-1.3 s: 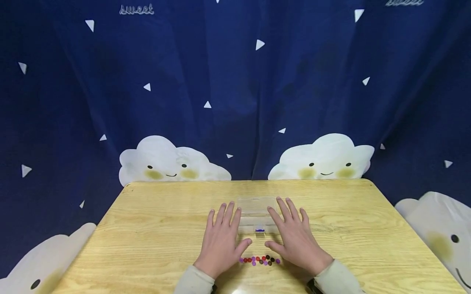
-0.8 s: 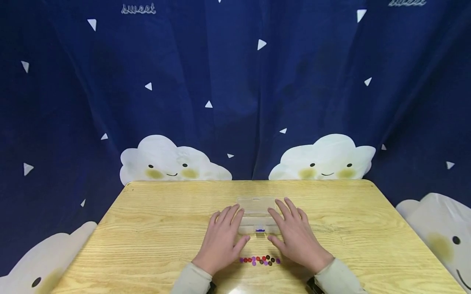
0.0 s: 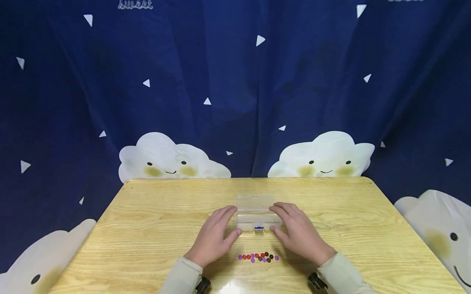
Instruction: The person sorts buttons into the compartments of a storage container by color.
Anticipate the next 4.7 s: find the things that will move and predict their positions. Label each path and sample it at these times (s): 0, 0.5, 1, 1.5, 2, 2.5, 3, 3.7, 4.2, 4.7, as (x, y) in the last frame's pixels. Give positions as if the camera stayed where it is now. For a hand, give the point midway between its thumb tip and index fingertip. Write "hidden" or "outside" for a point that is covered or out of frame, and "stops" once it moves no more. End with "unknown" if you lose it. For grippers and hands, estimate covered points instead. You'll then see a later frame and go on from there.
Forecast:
right hand: (272, 216) (273, 216) (273, 217) (269, 216) (261, 215) (255, 215) (256, 216) (259, 215) stops

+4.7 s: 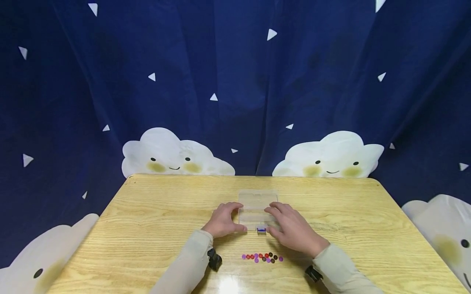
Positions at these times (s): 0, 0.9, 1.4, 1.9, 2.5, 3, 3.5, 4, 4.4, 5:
right hand: (267, 218) (269, 224) (266, 236) (261, 242) (255, 245) (249, 253) (248, 255) stops

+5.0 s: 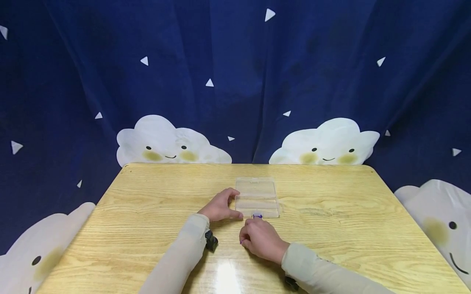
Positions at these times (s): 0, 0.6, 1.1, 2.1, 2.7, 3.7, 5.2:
purple button: hidden hidden hidden (267, 215) (271, 201) (261, 195) (261, 200)
right hand: (244, 244) (248, 239) (253, 235) (269, 213) (274, 202) (264, 196) (264, 198)

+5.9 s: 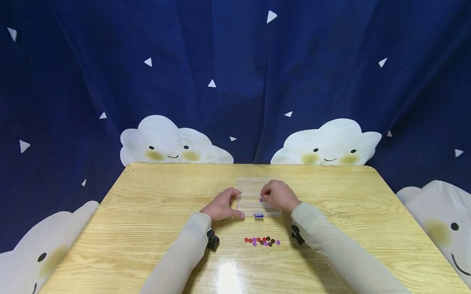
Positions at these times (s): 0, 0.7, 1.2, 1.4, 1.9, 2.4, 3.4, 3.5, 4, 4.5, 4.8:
right hand: (264, 197) (270, 198) (274, 208) (274, 212) (277, 228) (279, 241) stops

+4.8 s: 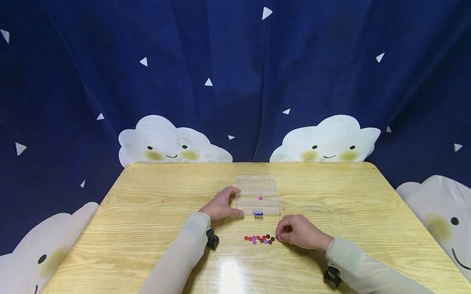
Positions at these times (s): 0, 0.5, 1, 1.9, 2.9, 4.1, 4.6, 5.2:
purple button: (279, 238) (279, 234) (279, 225) (279, 203) (269, 195) (259, 195) (259, 196) hidden
right hand: (279, 238) (279, 233) (281, 223) (280, 202) (272, 194) (262, 195) stops

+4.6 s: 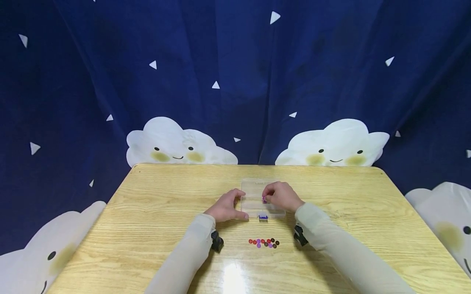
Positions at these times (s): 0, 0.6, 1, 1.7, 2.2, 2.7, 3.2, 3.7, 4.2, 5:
right hand: (267, 198) (266, 199) (267, 199) (270, 208) (273, 224) (273, 236) (274, 238) stops

